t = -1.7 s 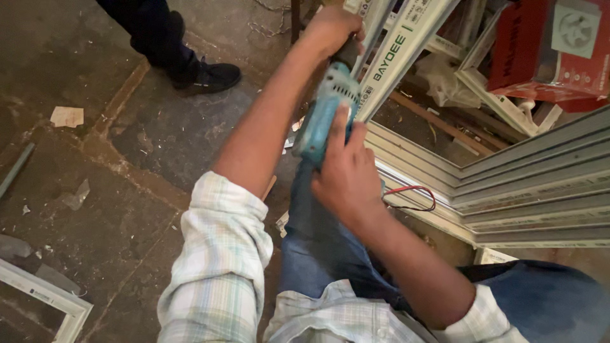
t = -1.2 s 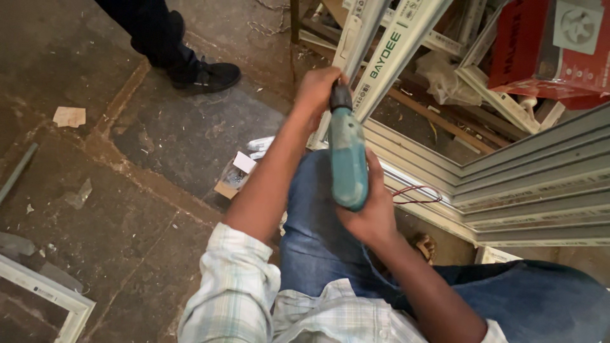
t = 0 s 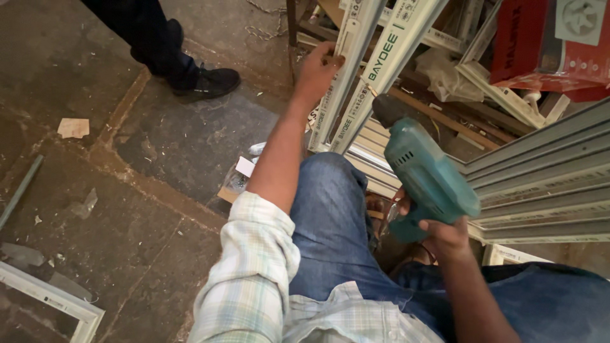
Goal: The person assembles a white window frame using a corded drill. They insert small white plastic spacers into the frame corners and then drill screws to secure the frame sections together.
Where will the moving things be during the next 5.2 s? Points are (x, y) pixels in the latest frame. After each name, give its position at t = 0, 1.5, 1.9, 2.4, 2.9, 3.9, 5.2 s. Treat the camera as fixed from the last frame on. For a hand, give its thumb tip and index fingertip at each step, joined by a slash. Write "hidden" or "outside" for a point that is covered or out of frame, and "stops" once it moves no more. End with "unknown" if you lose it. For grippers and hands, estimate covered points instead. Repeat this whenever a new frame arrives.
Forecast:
teal corded drill: (426, 171) (418, 178) (403, 174) (347, 147) (338, 141) (323, 135) (327, 129)
left hand: (341, 59)/(340, 48) (341, 56)/(336, 51) (327, 62)/(325, 71) (346, 42)/(344, 32) (343, 50)/(342, 38) (350, 49)/(343, 42) (349, 51)/(339, 45)
right hand: (423, 226)/(416, 174) (422, 227)/(407, 182) (399, 217)/(411, 169) (346, 191)/(369, 131) (335, 190)/(362, 129) (317, 187)/(337, 128) (325, 163)/(332, 116)

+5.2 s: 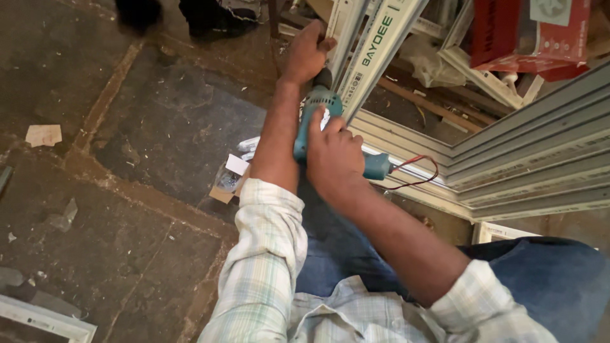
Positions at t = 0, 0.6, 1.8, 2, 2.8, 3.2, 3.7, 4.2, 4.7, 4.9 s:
teal corded drill: (319, 119) (321, 115) (373, 172) (380, 174) (354, 182) (353, 184) (332, 177) (335, 97) (324, 83) (322, 81)
left hand: (335, 39)/(324, 34) (336, 39)/(330, 31) (325, 30)/(321, 31) (294, 117)/(300, 118) (286, 123)/(290, 116) (290, 127)/(291, 124) (307, 107)/(315, 112) (345, 6)/(356, 10) (331, 19)/(339, 12) (329, 20)/(334, 13)
right hand: (319, 154)/(323, 106) (319, 153)/(324, 104) (378, 217)/(383, 162) (384, 220)/(389, 171) (371, 228)/(359, 170) (373, 230)/(360, 171) (347, 226)/(347, 162) (335, 155)/(357, 73) (323, 147)/(340, 69) (317, 140)/(338, 64)

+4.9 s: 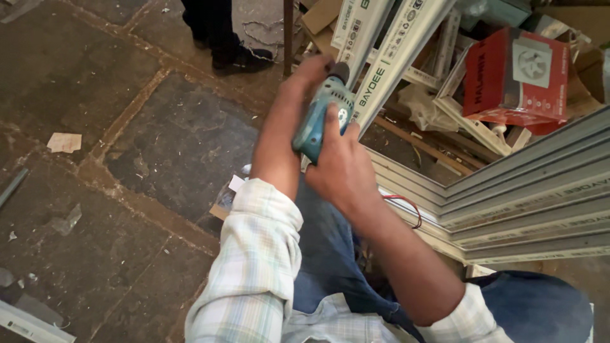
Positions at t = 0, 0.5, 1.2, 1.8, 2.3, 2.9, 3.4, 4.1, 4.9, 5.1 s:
teal corded drill: (323, 116) (324, 112) (373, 183) (419, 246) (401, 247) (385, 255) (381, 262) (382, 244) stops
white uPVC window frame with tracks: (374, 89) (374, 89) (374, 89) (374, 89) (375, 89) (369, 92) (367, 89) (349, 94) (407, 115) (409, 115)
left hand: (335, 67)/(341, 61) (334, 67)/(337, 61) (341, 72)/(337, 68) (343, 89)/(329, 70) (345, 116)/(326, 88) (350, 114)/(337, 93) (350, 116)/(338, 90) (336, 129)/(333, 102) (381, 155)/(376, 117) (387, 149)/(382, 119)
right hand: (315, 167)/(339, 103) (318, 161)/(337, 95) (378, 233)/(387, 172) (414, 258)/(424, 226) (393, 258)/(406, 228) (373, 252)/(375, 248) (380, 249)/(386, 240) outside outside outside

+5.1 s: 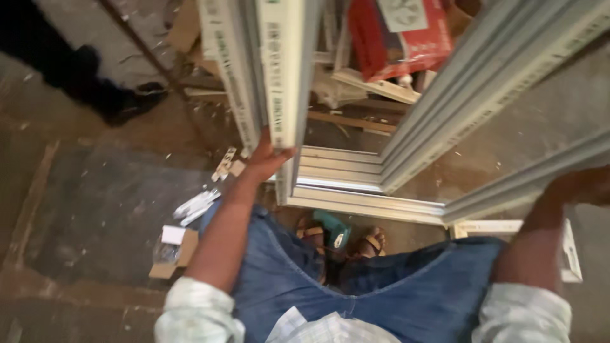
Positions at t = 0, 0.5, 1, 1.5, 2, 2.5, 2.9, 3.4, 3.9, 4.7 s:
white uPVC window frame with lock slots: (236, 86) (243, 90) (213, 82) (209, 83) (216, 86) (233, 97) (242, 101) stops
left hand: (298, 144)/(283, 115) (256, 111)/(235, 89) (239, 107)/(219, 77) (239, 111)/(229, 87) (245, 110)/(228, 83) (247, 113)/(229, 92) (150, 251)/(141, 253) (218, 197)/(207, 183) (222, 214)/(218, 204) (217, 210)/(214, 202)
right hand: (583, 154)/(602, 161) (444, 119)/(457, 102) (466, 118)/(457, 108) (468, 111)/(464, 103) (494, 104)/(477, 109) (502, 110)/(496, 107) (444, 167)/(449, 167) (421, 177)/(428, 178) (430, 205)/(439, 205) (427, 204)/(435, 204)

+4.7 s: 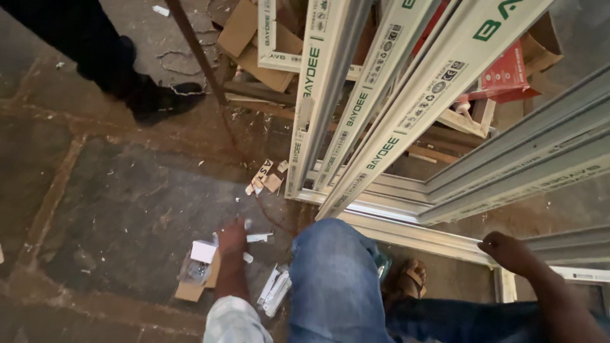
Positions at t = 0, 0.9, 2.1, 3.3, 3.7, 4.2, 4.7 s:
white plastic window latch: (232, 229) (498, 270) outside (598, 236) outside outside outside
clear plastic wrapper: (232, 229) (498, 270) outside outside hidden hidden hidden
left hand: (244, 223)/(241, 214) (399, 179)/(394, 156) (491, 191)/(510, 183) (473, 121)/(466, 107) (461, 211)/(459, 174) (449, 215)/(443, 208) (401, 254)/(403, 241)
right hand: (473, 241)/(480, 240) (432, 215)/(440, 191) (474, 206)/(450, 188) (487, 205)/(492, 188) (500, 221)/(520, 207) (468, 220)/(484, 204) outside

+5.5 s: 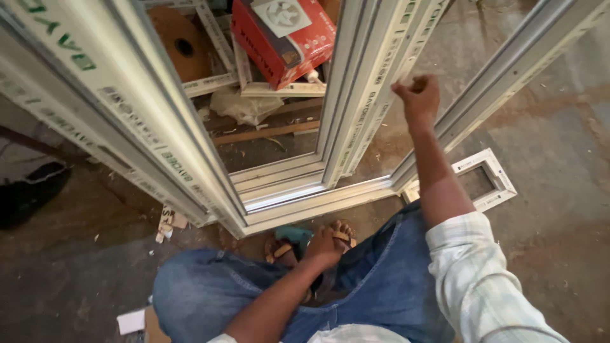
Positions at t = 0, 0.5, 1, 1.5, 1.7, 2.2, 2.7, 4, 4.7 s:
white plastic window latch: hidden hidden (232, 301) (232, 301) (233, 293) (220, 197) (276, 174) (287, 179) (293, 189)
clear plastic wrapper: hidden hidden (232, 301) (232, 301) (233, 293) (220, 197) (280, 172) (313, 159) hidden
left hand: (343, 240)/(337, 225) (259, 229)/(250, 210) (254, 301)/(249, 297) (257, 294)/(249, 294) (238, 283)/(222, 278) (197, 216)/(183, 215) (245, 194)/(233, 197) (263, 186)/(272, 168) (273, 178)/(269, 176)
right hand: (391, 82)/(413, 77) (389, 88)/(396, 79) (406, 122)/(409, 113) (410, 137)/(411, 133) (400, 136)/(400, 133) (303, 189)/(292, 151) (324, 159)/(328, 152) (340, 141)/(345, 137) (323, 191)/(323, 168)

